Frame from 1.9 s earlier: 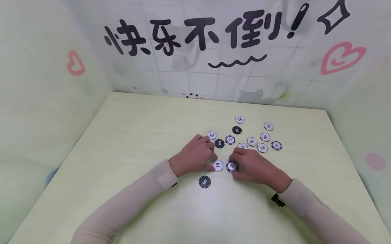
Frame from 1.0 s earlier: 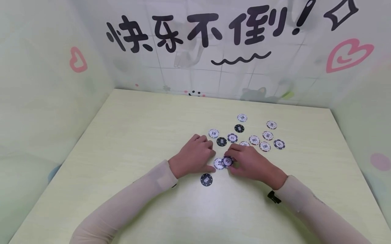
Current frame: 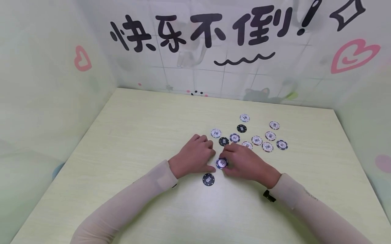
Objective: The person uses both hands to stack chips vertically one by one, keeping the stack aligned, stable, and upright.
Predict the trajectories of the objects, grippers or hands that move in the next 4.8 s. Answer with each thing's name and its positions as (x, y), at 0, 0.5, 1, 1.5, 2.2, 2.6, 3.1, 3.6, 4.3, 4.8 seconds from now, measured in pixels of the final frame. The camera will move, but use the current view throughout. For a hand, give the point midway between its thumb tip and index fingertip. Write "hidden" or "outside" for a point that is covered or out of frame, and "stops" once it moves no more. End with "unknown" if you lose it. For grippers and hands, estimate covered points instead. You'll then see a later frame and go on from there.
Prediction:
white 10 chip with light blue rim: hidden hidden (204, 155) (204, 156) (205, 156) (208, 155) (214, 156) (219, 160) (222, 162) (222, 162)
left hand: (208, 163) (206, 162) (196, 156) (196, 157) (196, 157) (199, 157) (205, 158) (211, 161) (214, 162) (215, 162)

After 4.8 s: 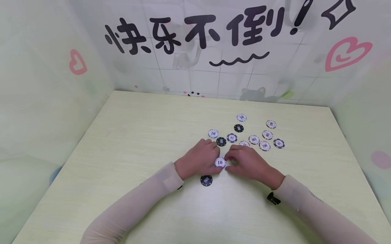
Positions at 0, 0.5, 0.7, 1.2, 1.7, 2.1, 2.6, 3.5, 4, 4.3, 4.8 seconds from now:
black 100 chip: (206, 180) (206, 180) (206, 180) (206, 180) (206, 180) (207, 179) (207, 178) (208, 171) (212, 167) (215, 164) (218, 162)
left hand: (212, 163) (210, 162) (205, 165) (200, 179) (198, 180) (198, 178) (197, 178) (199, 171) (203, 167) (207, 164) (210, 162)

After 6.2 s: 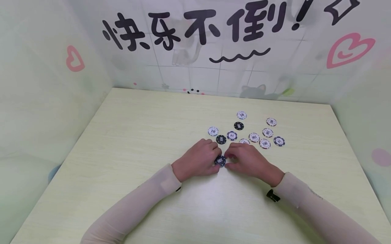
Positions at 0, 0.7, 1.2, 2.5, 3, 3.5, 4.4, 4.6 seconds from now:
white 100 chip with red rim marks: (244, 141) (244, 141) (244, 141) (244, 141) (244, 144) (245, 144) (241, 147) (240, 148)
right hand: (219, 162) (219, 162) (226, 159) (240, 146) (240, 145) (241, 146) (237, 149) (236, 149)

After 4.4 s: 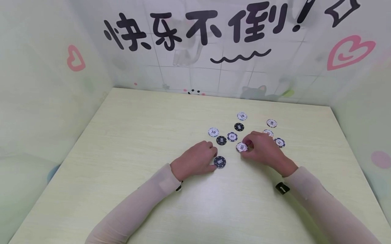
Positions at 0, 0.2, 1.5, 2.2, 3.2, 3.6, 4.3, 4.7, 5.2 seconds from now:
white 100 chip with red rim marks: (242, 147) (241, 148) (231, 155) (224, 159) (219, 158) stops
right hand: (237, 149) (237, 150) (227, 155) (220, 160) (215, 159) (215, 160) (221, 157) (244, 147) (258, 143)

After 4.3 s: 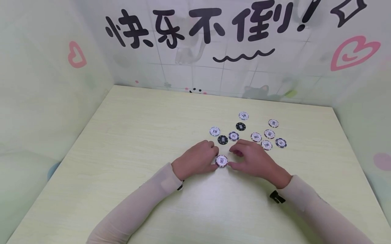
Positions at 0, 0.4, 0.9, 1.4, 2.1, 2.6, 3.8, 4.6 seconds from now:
white 100 chip with red rim marks: (266, 145) (266, 145) (266, 145) (266, 145) (264, 145) (260, 147) (241, 151) (228, 158)
right hand: (224, 158) (247, 148) (260, 144) (261, 145) (259, 147) (255, 147) (235, 153) (223, 158)

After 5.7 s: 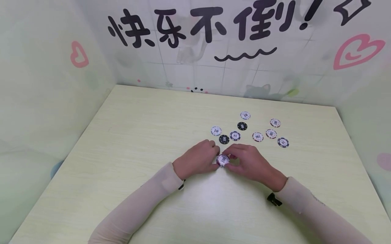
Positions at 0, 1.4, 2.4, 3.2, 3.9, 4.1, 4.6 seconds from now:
white chip with dark blue rim: (283, 142) hidden (283, 141) (283, 141) (275, 143) (270, 144) (254, 149)
right hand: (218, 160) (260, 145) (277, 143) (278, 143) (269, 144) (264, 145) (249, 150)

